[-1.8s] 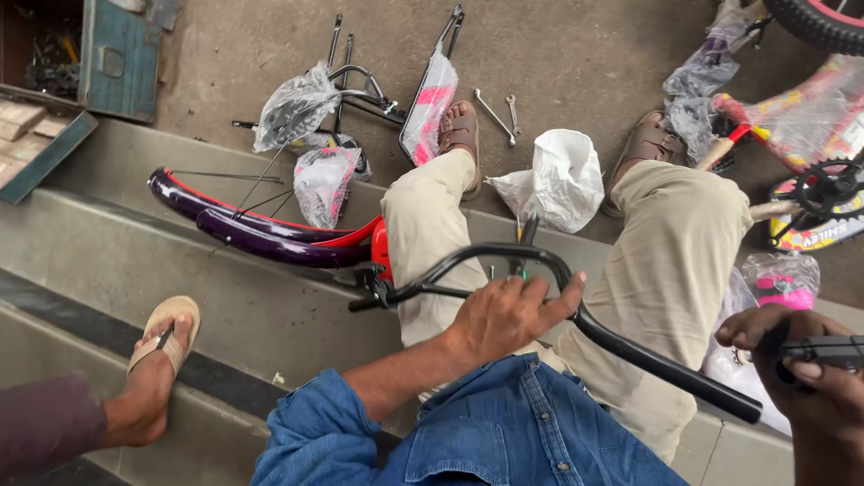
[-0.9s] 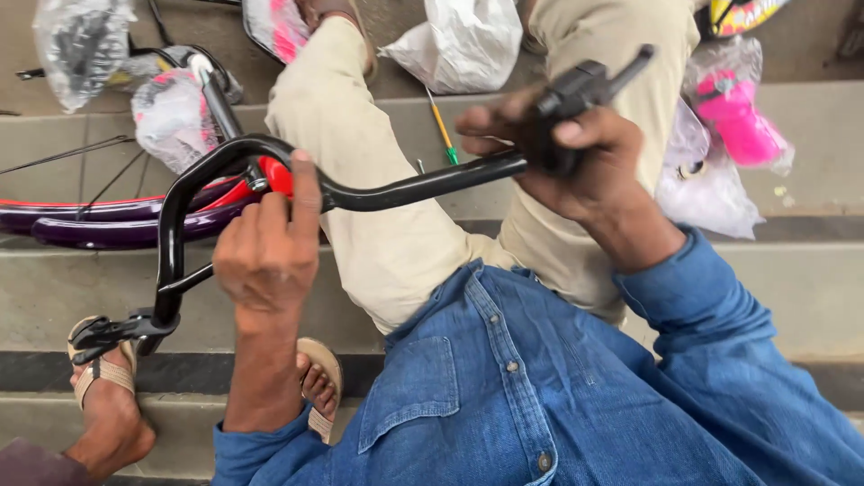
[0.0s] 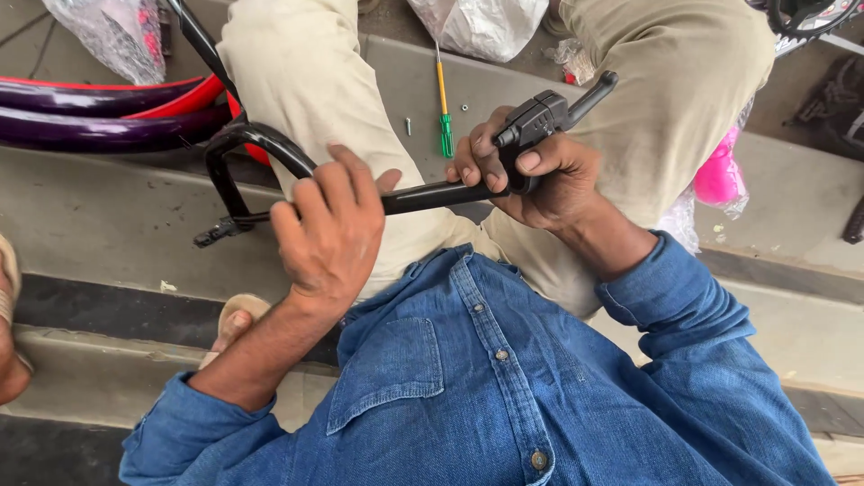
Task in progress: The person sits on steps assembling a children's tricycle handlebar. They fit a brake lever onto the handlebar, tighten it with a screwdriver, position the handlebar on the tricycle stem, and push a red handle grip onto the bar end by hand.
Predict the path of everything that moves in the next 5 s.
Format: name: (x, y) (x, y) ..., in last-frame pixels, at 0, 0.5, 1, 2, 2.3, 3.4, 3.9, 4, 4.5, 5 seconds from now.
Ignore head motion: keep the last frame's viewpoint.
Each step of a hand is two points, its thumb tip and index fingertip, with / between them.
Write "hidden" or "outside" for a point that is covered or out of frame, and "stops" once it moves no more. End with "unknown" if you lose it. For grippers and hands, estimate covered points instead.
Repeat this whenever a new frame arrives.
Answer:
black handlebar: (270, 139) (267, 144) (272, 152) (375, 155) (298, 182) (268, 176) (256, 190) (256, 194) (270, 152) (265, 159)
black brake lever: (543, 121) (498, 131) (498, 134) (483, 147) (504, 145) (460, 181) (425, 171) (437, 149) (408, 143) (399, 163)
left hand: (388, 158)/(313, 146) (420, 210)/(399, 207) (412, 184)/(412, 200) (431, 174)/(423, 188) (405, 198)/(398, 210) (376, 163)/(360, 208) (363, 178)/(354, 192) (366, 181)/(356, 189) (377, 189)/(365, 187) (383, 211)/(371, 195)
right hand: (536, 163)/(499, 154) (503, 178)/(447, 165) (541, 98)/(458, 173) (483, 116)/(470, 149) (550, 113)/(477, 171) (477, 201)/(436, 191) (441, 145)/(397, 170) (454, 120)/(410, 142) (440, 108)/(382, 147) (418, 139)/(382, 195)

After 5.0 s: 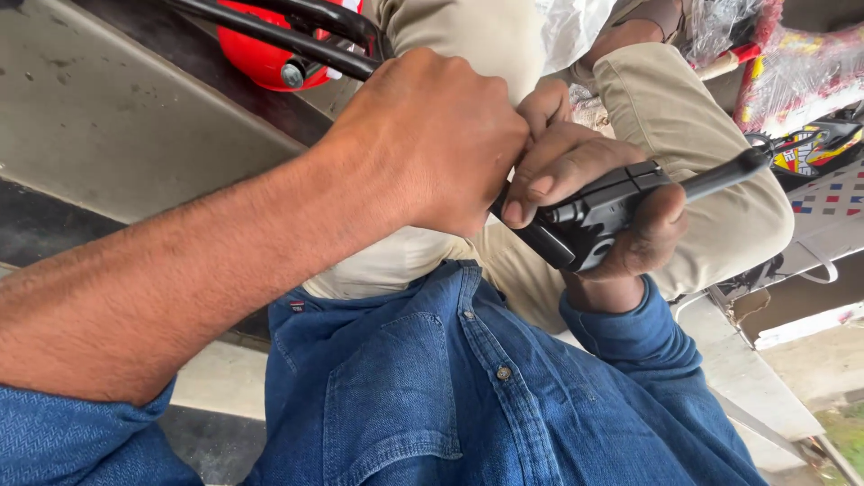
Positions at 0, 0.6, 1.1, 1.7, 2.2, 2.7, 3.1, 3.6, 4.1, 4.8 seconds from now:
black handlebar: (344, 27) (366, 56) (371, 68) (409, 55) (417, 56) (423, 60) (434, 65) (440, 71) (417, 69) (408, 88)
black brake lever: (621, 200) (612, 187) (608, 190) (599, 229) (602, 230) (612, 219) (568, 254) (599, 225) (606, 206) (632, 233)
left hand: (459, 194)/(455, 167) (465, 166)/(475, 153) (490, 164)/(485, 163) (503, 145)/(474, 146) (510, 154)/(472, 159) (512, 140)/(477, 150) (514, 145)/(488, 152) (524, 141)/(483, 155) (505, 142)/(480, 154) (525, 152)/(482, 172)
right hand: (698, 207)/(540, 204) (669, 198)/(547, 174) (682, 179)/(554, 182) (630, 252)/(527, 207) (630, 253)/(528, 209) (656, 232)/(550, 202) (554, 252)/(525, 203) (613, 236)/(546, 190) (661, 219)/(570, 181) (685, 251)/(566, 225)

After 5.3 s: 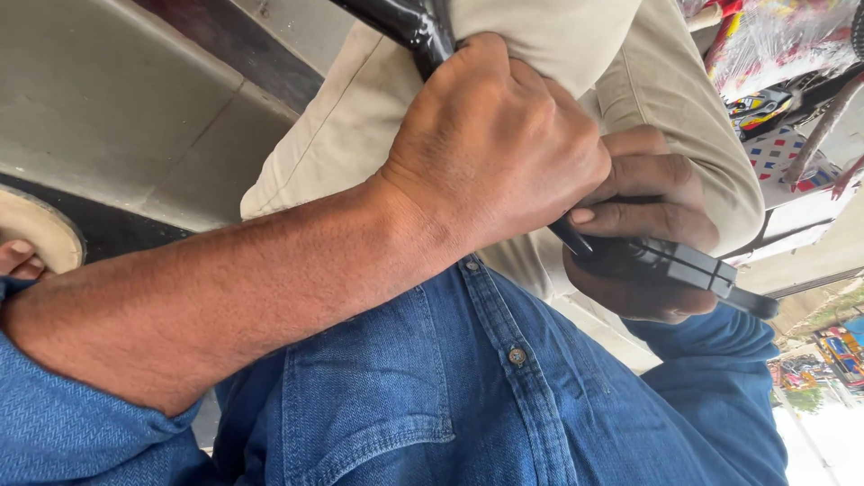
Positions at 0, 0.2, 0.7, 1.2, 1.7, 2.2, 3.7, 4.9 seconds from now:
black handlebar: (427, 30) (415, 29) (413, 27) outside outside outside outside outside
black brake lever: (668, 266) (677, 257) (694, 228) (700, 206) (783, 236) (836, 66) (652, 71) outside
left hand: (539, 120)/(489, 149) (545, 112)/(491, 146) (560, 113)/(507, 145) (571, 85)/(531, 121) (519, 77)/(522, 77) (548, 42)/(536, 47) (622, 30)/outside outside
right hand: (551, 228)/(578, 213) (564, 230)/(586, 206) (689, 280)/(646, 176) (639, 240)/(641, 157) (717, 291)/(774, 149) (787, 53)/outside (520, 47)/(536, 17) (591, 47)/(591, 48)

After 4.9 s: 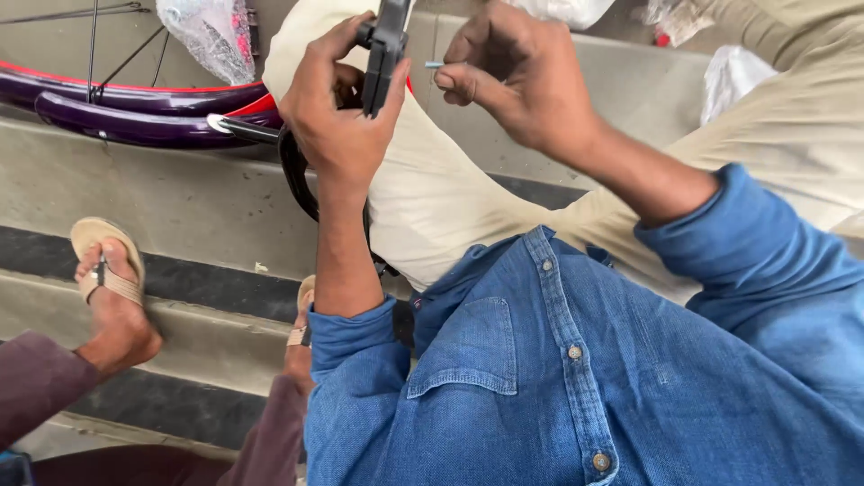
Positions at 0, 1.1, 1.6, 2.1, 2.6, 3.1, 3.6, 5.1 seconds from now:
black handlebar: (290, 149) (276, 139) (268, 139) (271, 133) (263, 113) (266, 103) (309, 123) (312, 116)
black brake lever: (386, 47) (407, 59) (412, 57) (427, 54) (423, 57) (428, 63) (487, 188) (491, 186)
small silver bolt: (435, 65) (433, 86) (447, 74) hidden hidden hidden hidden hidden
left hand: (404, 59)/(360, 16) (410, 79)/(362, 40) (416, 82)/(363, 44) (418, 81)/(370, 44) (426, 72)/(365, 31) (384, 50)/(377, 48) (462, 149)/(449, 150) (474, 156)/(458, 155)
right hand: (441, 74)/(456, 67) (425, 79)/(450, 59) (442, 72)/(459, 55) (439, 66)/(458, 51) (516, 47)/(520, 43) (509, 102)/(511, 88) outside (507, 175)/(496, 153)

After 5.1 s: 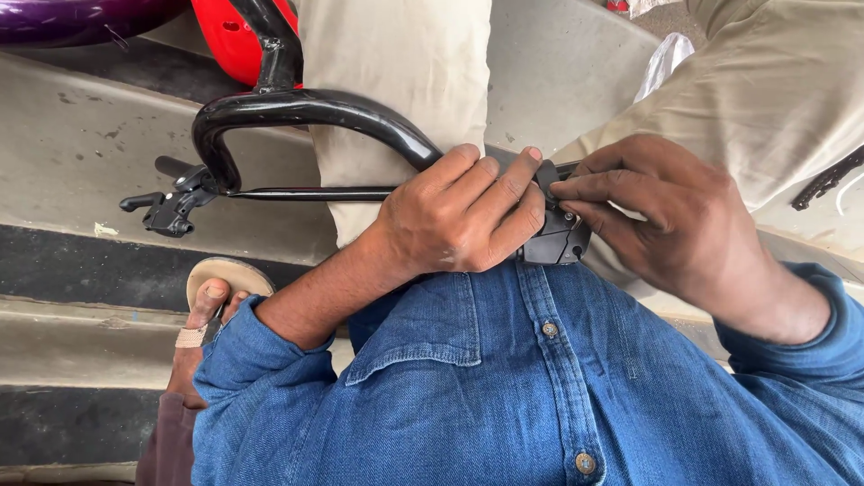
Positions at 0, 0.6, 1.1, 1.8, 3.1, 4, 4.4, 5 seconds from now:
black handlebar: (331, 108) (326, 100) (322, 100) (248, 107) (220, 94) (215, 86) (214, 87) (223, 65)
black brake lever: (558, 229) (556, 233) (563, 232) (380, 14) (339, 7) (347, 5) (350, 15) (389, 11)
yellow screwdriver with green handle: (475, 67) (475, 67) (475, 67) (475, 67) (497, 106) (503, 103) (503, 105) (523, 119)
left hand: (542, 194)/(516, 185) (542, 187)/(520, 180) (548, 195)/(525, 184) (422, 39)/outside (399, 5)/outside (401, 5)/outside (401, 12)/outside (428, 14)/outside
right hand: (570, 216)/(565, 194) (570, 214)/(565, 191) (580, 213)/(574, 192) (494, 54)/(507, 55) (544, 158)/(554, 125) (556, 155)/(541, 137) (567, 147)/(553, 126) (562, 180)/(557, 139)

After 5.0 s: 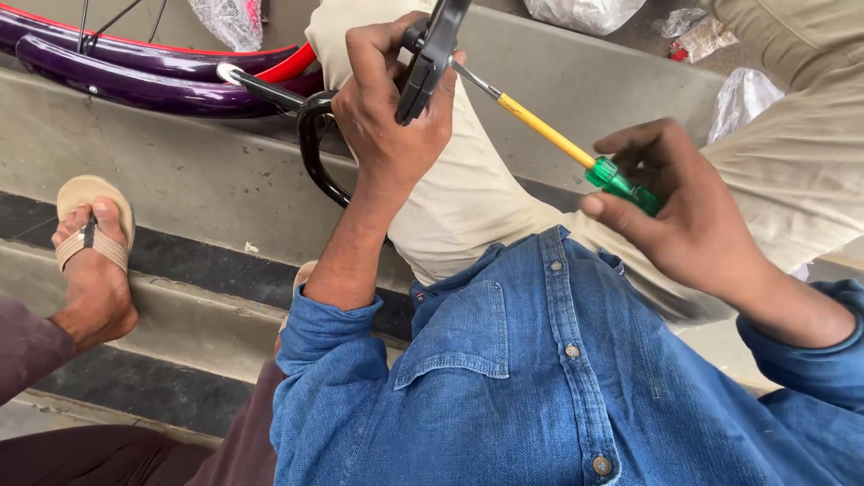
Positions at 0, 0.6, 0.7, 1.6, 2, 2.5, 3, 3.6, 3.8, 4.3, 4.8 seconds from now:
black handlebar: (313, 111) (321, 111) (320, 109) (321, 110) (326, 117) (336, 121) (335, 130) (337, 134) (338, 133) (295, 157) (280, 179)
black brake lever: (432, 61) (442, 54) (442, 52) (435, 48) (438, 47) (435, 48) (435, 52) (448, 57) (459, 67) (444, 45) (406, 57)
yellow screwdriver with green handle: (553, 136) (564, 122) (564, 123) (561, 119) (561, 116) (560, 124) (560, 124) (563, 122) (584, 153) (596, 104) (561, 113)
left hand: (464, 59)/(410, 41) (469, 53)/(418, 32) (467, 50)/(418, 29) (473, 51)/(420, 30) (466, 55)/(415, 31) (465, 54)/(421, 28) (471, 59)/(425, 38) (478, 68)/(424, 49) (490, 76)/(432, 54) (470, 76)/(405, 40) (428, 91)/(367, 67)
right hand: (597, 190)/(598, 156) (626, 142)/(599, 149) (621, 144)/(604, 153) (623, 145)/(590, 157) (605, 163)/(618, 122) (606, 165)/(590, 134) (614, 159)/(586, 150) (649, 164)/(600, 140) (647, 175)/(628, 141) (650, 157)/(648, 123) (614, 144)/(611, 100)

